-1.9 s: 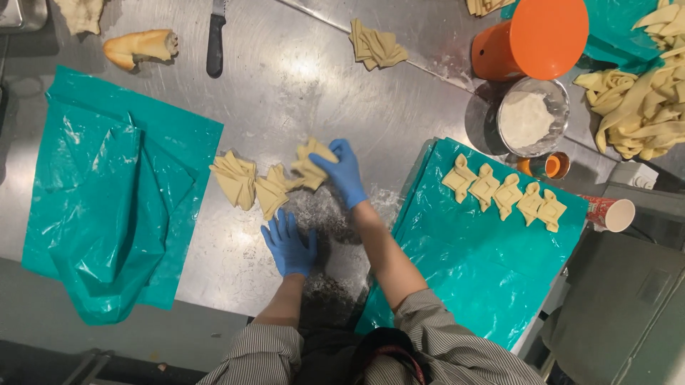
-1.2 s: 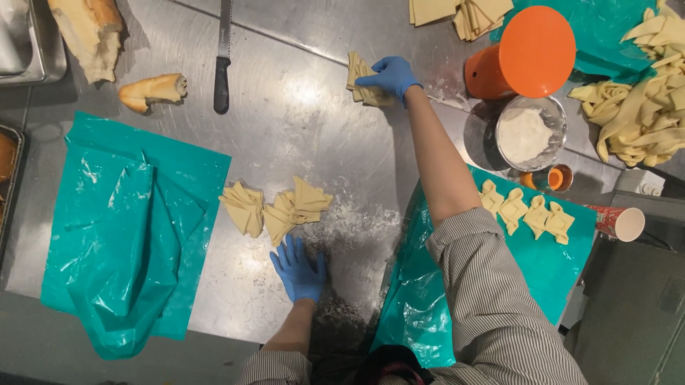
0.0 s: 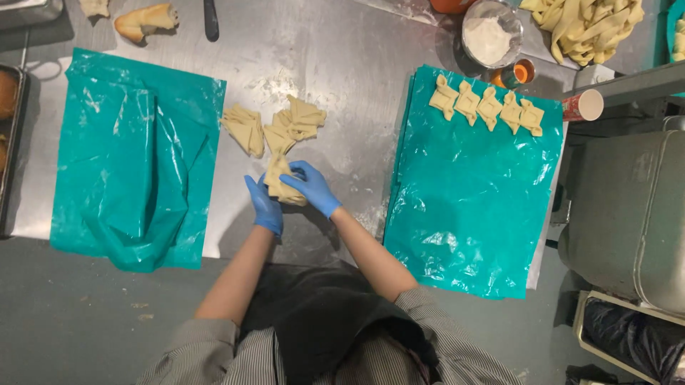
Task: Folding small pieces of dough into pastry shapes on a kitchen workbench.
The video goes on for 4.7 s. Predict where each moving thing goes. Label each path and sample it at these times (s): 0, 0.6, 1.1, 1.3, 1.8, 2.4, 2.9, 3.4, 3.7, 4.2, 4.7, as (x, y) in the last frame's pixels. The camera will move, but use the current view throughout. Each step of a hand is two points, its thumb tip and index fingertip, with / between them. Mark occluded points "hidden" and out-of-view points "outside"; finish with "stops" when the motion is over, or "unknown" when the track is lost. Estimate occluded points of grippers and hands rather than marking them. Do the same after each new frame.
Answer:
small stack of folded dough triangles: (283, 180) (241, 190) (248, 193) (250, 187) (247, 176) (228, 187) stops
slit dough piece, diamond pastry: hidden hidden hidden hidden (277, 189) (304, 194) (308, 192) stops
left hand: (252, 176)/(273, 165) (237, 182)/(238, 173) (245, 186)/(242, 175) (250, 185)/(241, 172) (247, 171)/(242, 164) (298, 186)/(300, 185) (302, 190)/(295, 182) (304, 190)/(300, 179) (299, 191)/(294, 182) (305, 218)/(302, 214) (307, 198)/(308, 187)
right hand: (285, 175)/(288, 166) (251, 210)/(257, 185) (265, 191)/(264, 180) (258, 198)/(259, 185) (279, 188)/(278, 182) (314, 194)/(314, 180) (327, 197)/(332, 185) (326, 198)/(330, 191) (323, 206)/(328, 193) (317, 215)/(330, 195) (316, 198)/(320, 194)

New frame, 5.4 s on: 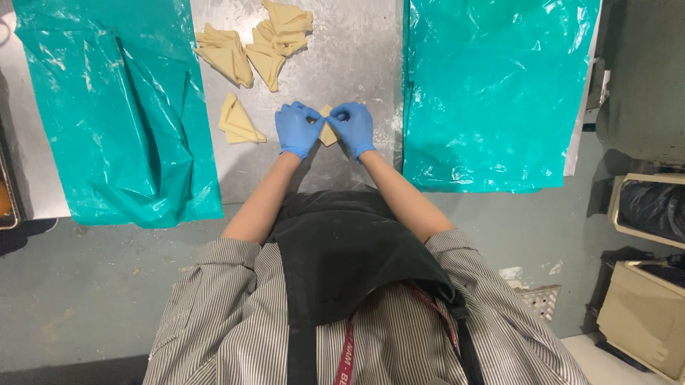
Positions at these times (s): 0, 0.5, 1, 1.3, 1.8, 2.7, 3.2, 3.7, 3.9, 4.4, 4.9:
left hand: (324, 121)/(319, 119) (324, 122)/(322, 111) (325, 128)/(326, 121) (327, 134)/(322, 129) (329, 116)/(328, 113) (330, 141)/(329, 116) (332, 142)/(331, 120) (332, 148)/(330, 118) (329, 153)/(326, 136) (328, 143)/(326, 135) (327, 132)/(326, 123)
right hand: (328, 119)/(333, 114) (326, 118)/(329, 107) (331, 149)/(330, 146) (330, 150)/(328, 146) (331, 153)/(325, 149) (343, 140)/(348, 132) (344, 139)/(347, 135) (343, 142)/(341, 132) (339, 145)/(336, 137) (334, 125)/(336, 121) (338, 125)/(338, 121)

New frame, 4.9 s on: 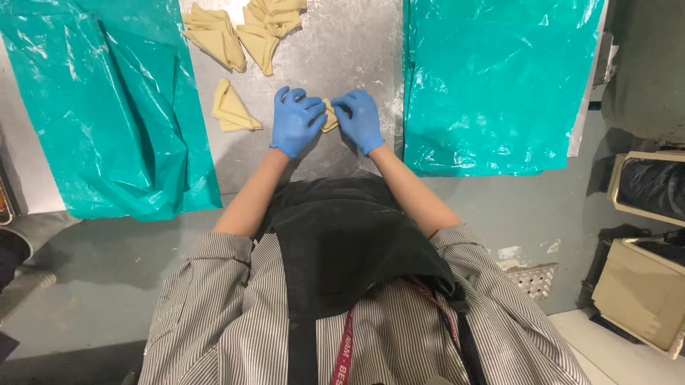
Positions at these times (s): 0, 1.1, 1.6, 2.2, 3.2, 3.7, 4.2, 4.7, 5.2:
small stack of folded dough triangles: (232, 109) (232, 109) (232, 109) (232, 109) (232, 109) (232, 109) (232, 109) (232, 109) (215, 128)
slit dough piece, diamond pastry: (329, 115) (323, 120) (326, 122) (331, 124) (347, 112) (404, 93) (446, 13) outside outside
left hand: (324, 117)/(322, 108) (320, 129)/(318, 102) (321, 133)/(322, 109) (323, 112)/(323, 94) (336, 112)/(341, 102) (378, 95)/(379, 88) (351, 126)/(347, 121) (337, 146)/(335, 141) (208, 128)/(189, 132)
right hand: (335, 110)/(336, 106) (326, 135)/(327, 103) (322, 139)/(328, 100) (329, 147)/(346, 91) (344, 125)/(342, 110) (404, 98)/(394, 86) (434, 11)/(431, 2) (434, 2)/outside (347, 135)/(344, 125)

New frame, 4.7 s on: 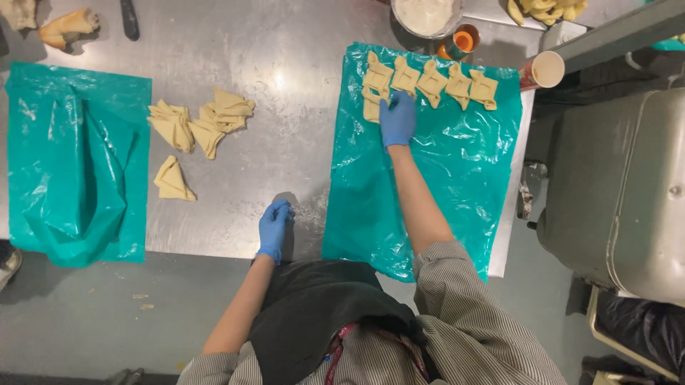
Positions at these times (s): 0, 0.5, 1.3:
slit dough piece, diamond pastry: (374, 105) (350, 108) (350, 108)
left hand: (286, 208)/(287, 203) (164, 178)/(146, 179) (253, 188)/(247, 174)
right hand: (381, 100)/(393, 97) (285, 204)/(284, 195) (254, 185)/(258, 173)

